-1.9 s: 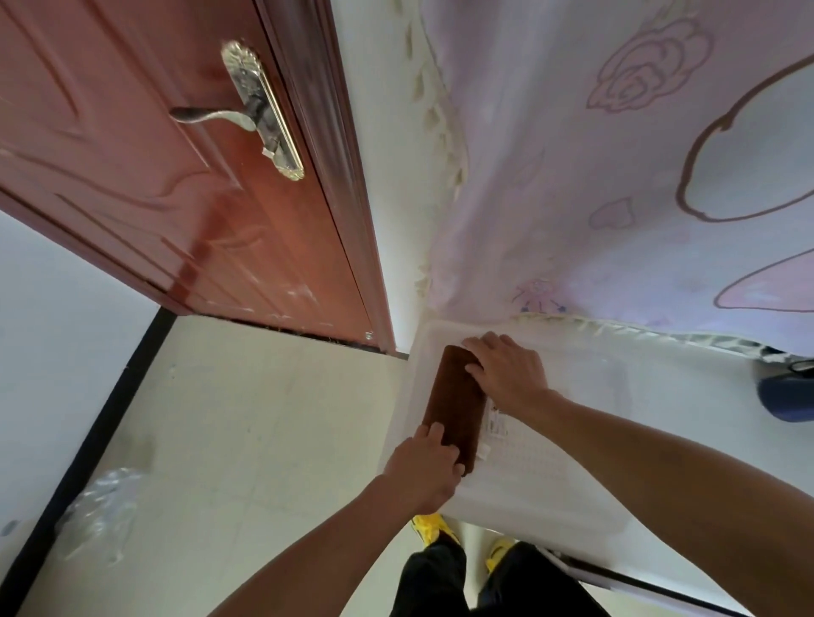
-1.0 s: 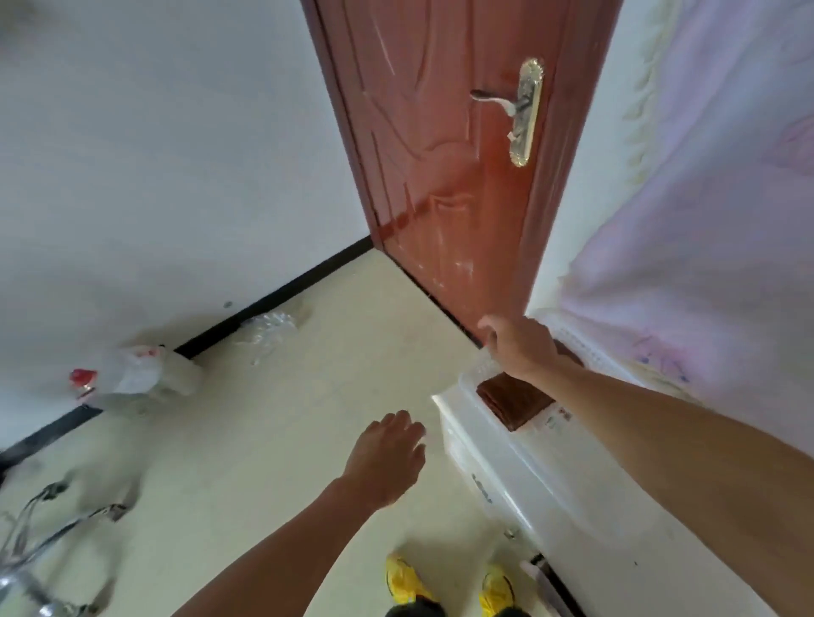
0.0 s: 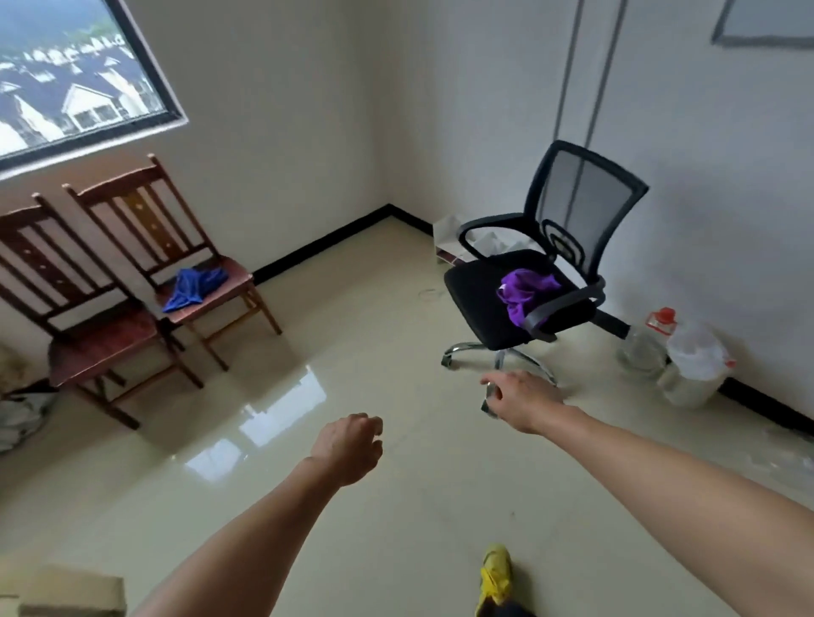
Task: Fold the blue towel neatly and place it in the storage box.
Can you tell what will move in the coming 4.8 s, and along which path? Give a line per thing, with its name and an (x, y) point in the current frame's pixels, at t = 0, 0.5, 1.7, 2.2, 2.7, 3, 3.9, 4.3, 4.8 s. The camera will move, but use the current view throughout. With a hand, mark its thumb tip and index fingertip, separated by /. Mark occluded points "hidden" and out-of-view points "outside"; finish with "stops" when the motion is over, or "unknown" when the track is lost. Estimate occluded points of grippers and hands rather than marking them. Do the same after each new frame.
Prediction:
blue towel: (193, 288) (193, 288) (193, 288) (193, 288) (193, 288) (190, 289) (178, 291) stops
left hand: (380, 436)/(379, 428) (279, 331)/(277, 331) (161, 245)/(161, 251) (135, 257)/(137, 263) (154, 275)/(152, 276) (171, 282)/(170, 287) (162, 295)/(162, 294) (153, 294)/(157, 293) (138, 291)/(145, 292)
right hand: (494, 395)/(479, 379) (352, 274)/(342, 270) (219, 217)/(216, 219) (187, 231)/(186, 235) (190, 255)/(191, 258) (202, 274)/(199, 274) (177, 276)/(167, 274) (190, 278)/(187, 277) (189, 282)/(180, 289)

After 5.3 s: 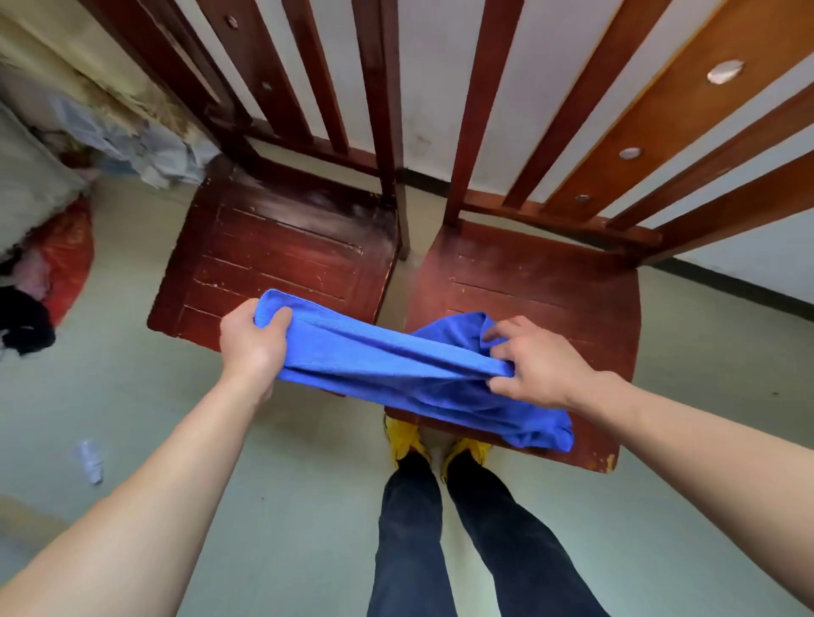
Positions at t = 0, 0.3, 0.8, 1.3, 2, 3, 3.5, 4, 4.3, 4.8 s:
blue towel: (413, 371) (350, 372) (328, 300) (349, 300) (354, 298) (338, 294) (387, 301) (377, 303) (385, 304) (404, 308)
left hand: (280, 314)/(281, 325) (155, 295)/(158, 302) (158, 178)/(158, 193) (245, 178)/(234, 182) (225, 337)/(231, 332) (380, 350)/(389, 341) (431, 373)/(440, 353) (440, 378)/(444, 359) (445, 383)/(448, 367) (481, 271)/(489, 258)
right hand: (491, 386)/(503, 380) (443, 365)/(484, 351) (486, 275)/(504, 270) (474, 281)/(495, 268) (357, 243)/(365, 203) (517, 285)/(528, 271) (579, 263)/(598, 279) (548, 354)/(560, 374) (538, 396)/(551, 412) (566, 343)/(575, 319)

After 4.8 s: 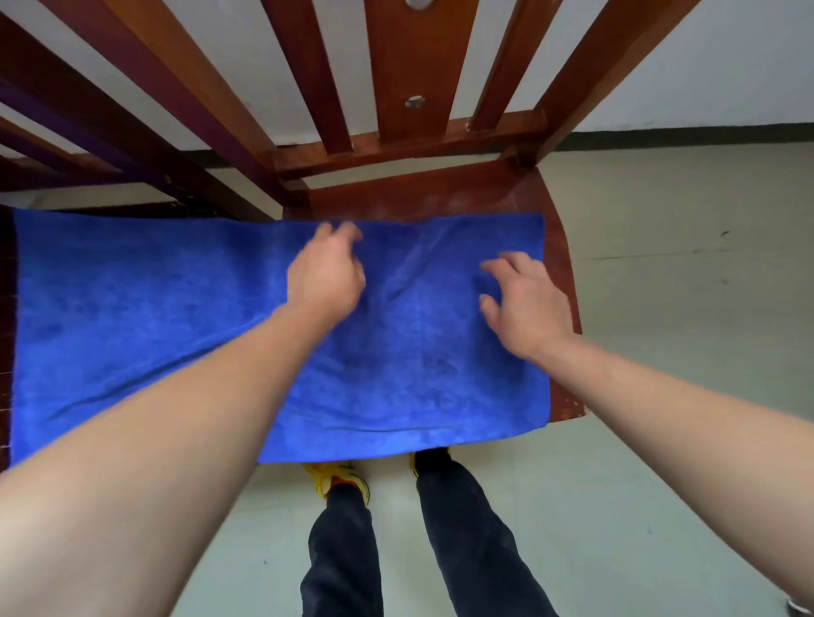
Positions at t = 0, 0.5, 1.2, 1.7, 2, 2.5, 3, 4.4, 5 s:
blue towel: (280, 333) (301, 327) (293, 326) (222, 352) (207, 349) (230, 351) (317, 345) (167, 376) (175, 357)
left hand: (348, 252)/(354, 230) (335, 214)/(326, 191) (72, 404)/(53, 390) (12, 446)/(2, 446) (25, 263)/(6, 253) outside (178, 247)/(169, 290) (40, 383)/(24, 371) (132, 353)/(105, 360)
right hand: (485, 296)/(487, 262) (489, 282)/(483, 221) (249, 380)/(251, 353) (129, 454)/(141, 419) (140, 441)/(151, 409) (140, 436)/(165, 405) (504, 239)/(514, 237) (95, 349)/(74, 351) (194, 235)/(208, 224)

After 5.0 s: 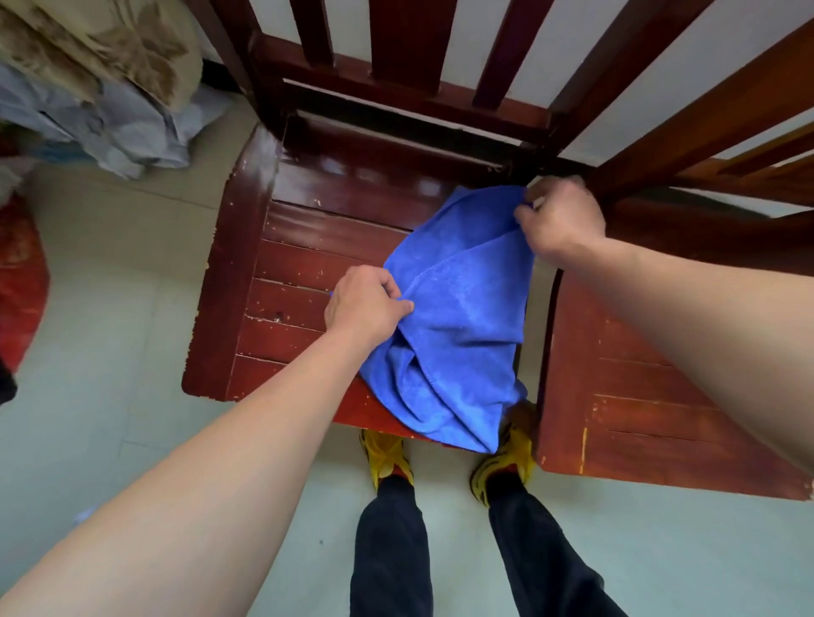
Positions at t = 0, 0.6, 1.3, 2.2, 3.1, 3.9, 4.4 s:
blue towel: (452, 318) (460, 324) (580, 388) hidden hidden hidden (341, 342)
left hand: (413, 301)/(397, 301) (387, 327)/(383, 332) (274, 403)/(272, 411) unknown
right hand: (522, 206)/(524, 198) (517, 217)/(531, 216) outside unknown

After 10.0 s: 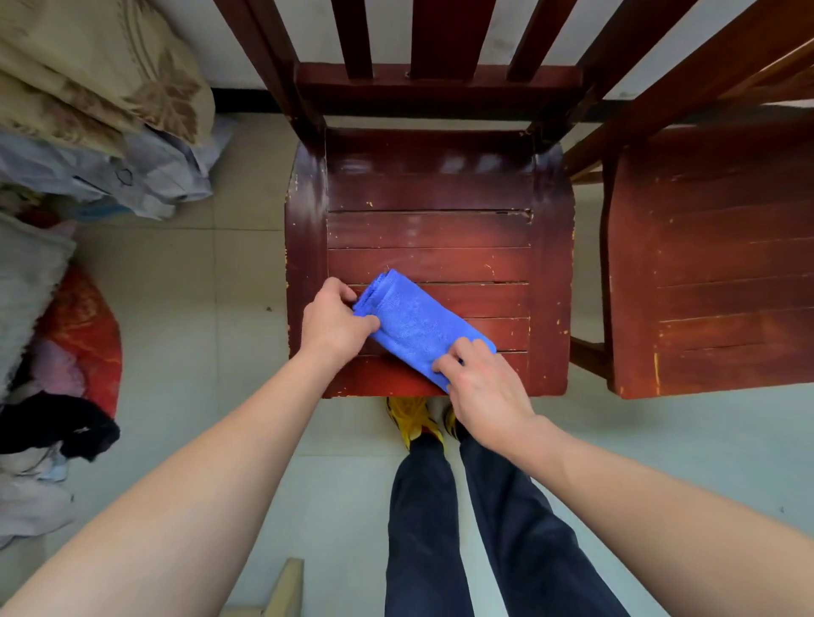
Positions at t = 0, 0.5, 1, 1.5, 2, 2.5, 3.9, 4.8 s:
blue towel: (421, 328) (430, 328) (449, 358) (655, 437) outside hidden outside outside
left hand: (371, 322)/(356, 304) (400, 309)/(408, 285) (400, 356)/(410, 323) (545, 417)/(575, 386) outside unknown
right hand: (472, 396)/(452, 381) (472, 387)/(451, 371) (476, 374)/(483, 342) (705, 519)/(706, 429) outside unknown

